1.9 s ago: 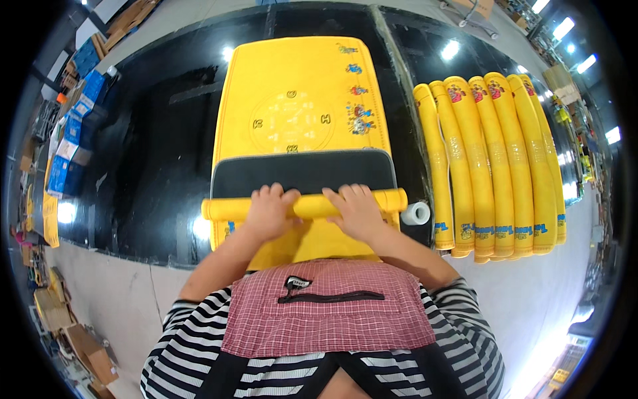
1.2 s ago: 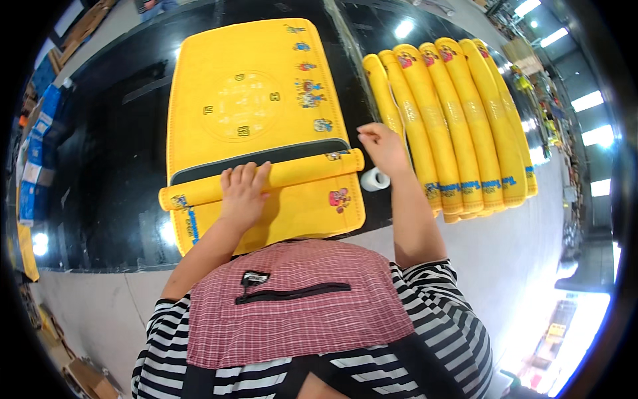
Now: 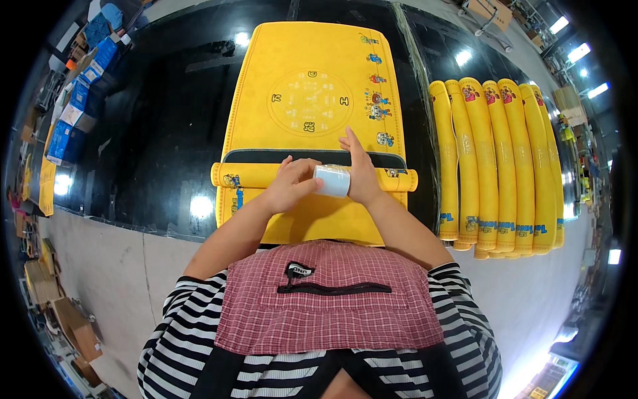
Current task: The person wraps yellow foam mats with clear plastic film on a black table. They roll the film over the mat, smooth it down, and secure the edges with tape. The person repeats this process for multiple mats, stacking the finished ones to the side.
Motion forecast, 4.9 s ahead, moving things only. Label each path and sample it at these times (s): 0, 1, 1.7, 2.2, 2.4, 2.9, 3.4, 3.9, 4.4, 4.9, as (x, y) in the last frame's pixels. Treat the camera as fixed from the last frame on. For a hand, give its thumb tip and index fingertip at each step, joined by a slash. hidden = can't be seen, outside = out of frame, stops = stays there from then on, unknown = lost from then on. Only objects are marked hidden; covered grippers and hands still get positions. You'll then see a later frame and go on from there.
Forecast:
yellow foam mat: (313, 175) (314, 181) (314, 132) (310, 118) (318, 156) (317, 126) (317, 101) (336, 128) (426, 164) (423, 167)
roll of clear plastic film: (332, 181) (321, 203) (320, 151) (322, 110) (329, 181) (329, 119) (326, 104) (373, 173) (425, 187) (418, 203)
left hand: (317, 183)/(322, 170) (297, 155)/(293, 150) (302, 145)/(304, 119) (300, 128)/(304, 105) (304, 170)/(312, 146) (309, 131)/(312, 112) (314, 112)/(308, 91) (341, 139)/(322, 120) (262, 190)/(252, 171) (225, 198)/(211, 180)
right hand: (329, 171)/(350, 129) (326, 188)/(337, 145) (318, 143)/(318, 123) (319, 109)/(313, 102) (324, 173)/(320, 149) (324, 114)/(320, 107) (325, 95)/(320, 89) (368, 165)/(361, 155) (423, 184)/(425, 177) (426, 198)/(420, 193)

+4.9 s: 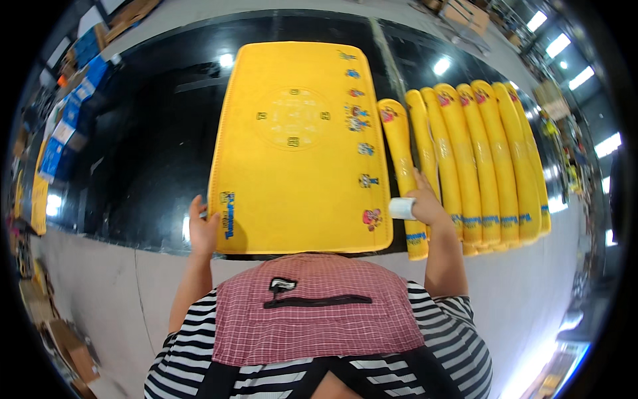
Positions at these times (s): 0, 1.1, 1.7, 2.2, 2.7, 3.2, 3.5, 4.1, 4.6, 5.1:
roll of clear plastic film: (403, 208) (404, 210) (403, 215) (404, 232) (403, 233) (404, 233) (404, 230) (407, 226) (401, 226) (400, 224)
yellow foam mat: (293, 120) (294, 119) (294, 119) (294, 119) (294, 119) (294, 119) (294, 119) (295, 118) (277, 126) (278, 124)
left hand: (216, 214)/(202, 198) (224, 211)/(221, 210) (236, 218)/(225, 197) (311, 113)/(304, 92) (322, 95)/(298, 83) (355, 139)/(357, 127) (234, 170)/(219, 154) (229, 140)/(222, 142) (211, 162)/(207, 163) (208, 212)/(200, 203)
right hand: (410, 203)/(404, 199) (414, 208)/(411, 201) (413, 208)/(403, 198) (410, 233)/(414, 226) (409, 236)/(413, 230) (408, 235)/(411, 229) (410, 232)/(414, 227) (413, 224)/(417, 220) (407, 222)/(410, 218) (405, 221)/(411, 219)

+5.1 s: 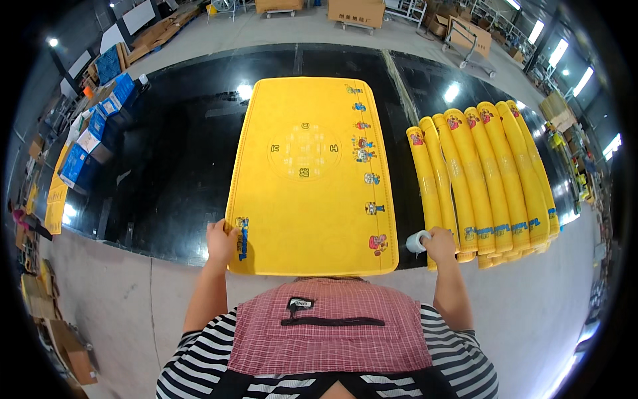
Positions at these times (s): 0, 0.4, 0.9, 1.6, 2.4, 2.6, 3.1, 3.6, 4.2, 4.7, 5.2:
yellow foam mat: (305, 151) (304, 152) (302, 153) (297, 160) (311, 110) (303, 146) (297, 156) (302, 162) (306, 154) (307, 164) (306, 175)
left hand: (237, 230)/(229, 221) (226, 248)/(227, 243) (238, 258)/(222, 240) (190, 203)/(202, 192) (212, 40)/(220, 42) (233, 154)/(227, 146) (238, 230)/(227, 218) (243, 234)/(232, 223) (283, 206)/(279, 193) (286, 229)/(290, 213) (287, 251)/(290, 243)
right hand: (423, 239)/(428, 237) (393, 246)/(402, 234) (384, 252)/(397, 235) (428, 189)/(422, 174) (428, 42)/(410, 43) (364, 162)/(376, 142) (381, 239)/(393, 216) (390, 241)/(396, 214) (375, 214)/(376, 196) (338, 232)/(334, 218) (331, 249)/(325, 244)

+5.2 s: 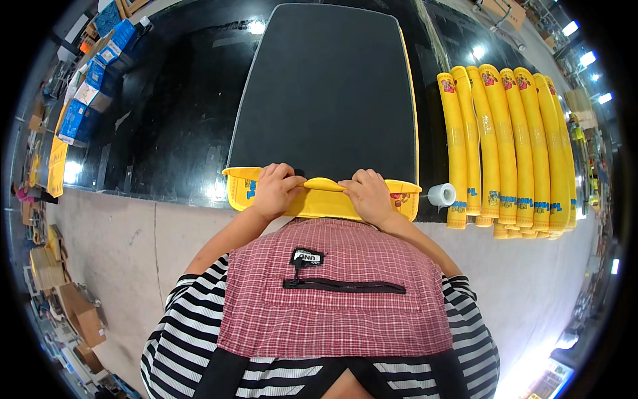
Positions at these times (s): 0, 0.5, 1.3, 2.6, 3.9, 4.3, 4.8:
yellow foam mat: (327, 105) (327, 105) (328, 103) (327, 102) (319, 95) stops
left hand: (300, 188)/(303, 179) (304, 179)/(305, 177) (300, 177)/(299, 174) (276, 171)/(267, 168) (266, 174)/(265, 166) (265, 156)/(270, 148) (291, 163)/(281, 137)
right hand: (349, 190)/(342, 184) (345, 183)/(343, 182) (356, 185)/(353, 181) (390, 188)/(381, 182) (397, 188)/(399, 184) (398, 174)/(397, 166) (374, 181)/(390, 151)

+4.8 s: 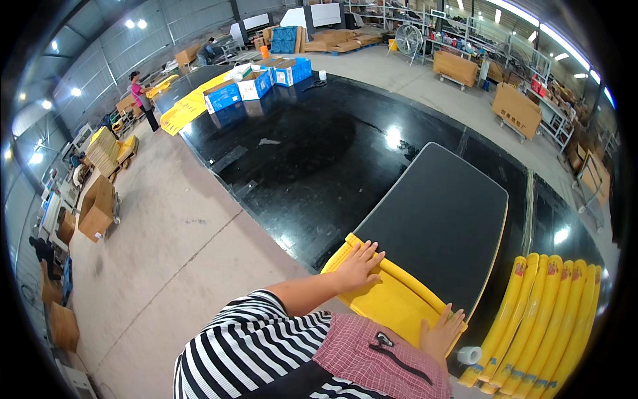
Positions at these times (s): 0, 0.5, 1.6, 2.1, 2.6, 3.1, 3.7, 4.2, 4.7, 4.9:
yellow foam mat: (431, 237) (440, 224) (443, 221) (446, 224) (423, 263) (419, 267) (415, 275) stops
left hand: (379, 276)/(384, 252) (412, 234)/(412, 212) (434, 228)/(434, 206) (427, 222)/(428, 211) (397, 272)/(400, 258) (386, 266)/(389, 256) (367, 249)/(356, 235) (362, 252)/(353, 236) stops
right hand: (427, 322)/(452, 306) (460, 273)/(471, 264) (468, 250)/(478, 241) (453, 250)/(470, 242) (435, 303)/(449, 292) (436, 310)/(445, 297) (460, 330)/(467, 328) stops

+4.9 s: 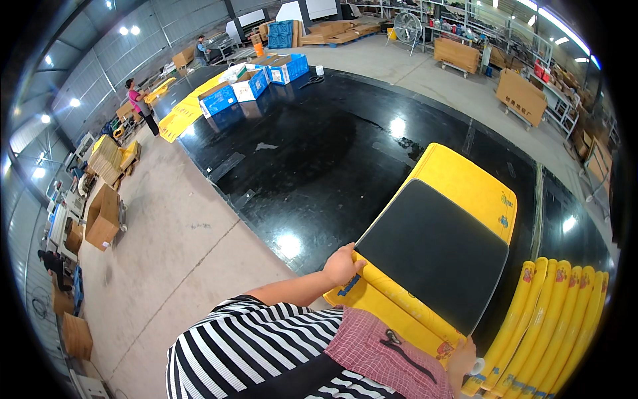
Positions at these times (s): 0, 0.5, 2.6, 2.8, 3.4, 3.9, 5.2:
yellow foam mat: (419, 282) (428, 270) (407, 301) (404, 303) (414, 295) (424, 276) (413, 298)
left hand: (365, 262)/(355, 246) (425, 297)/(432, 273) (353, 267)/(354, 258) (352, 268)/(352, 258) (392, 267)/(394, 259) (423, 296)/(441, 276) (391, 304)/(410, 282)
right hand: (462, 341)/(471, 338) (475, 304)/(487, 296) (450, 345)/(463, 338) (453, 351)/(463, 343) (467, 324)/(478, 318) (451, 302)/(466, 284) (429, 314)/(452, 297)

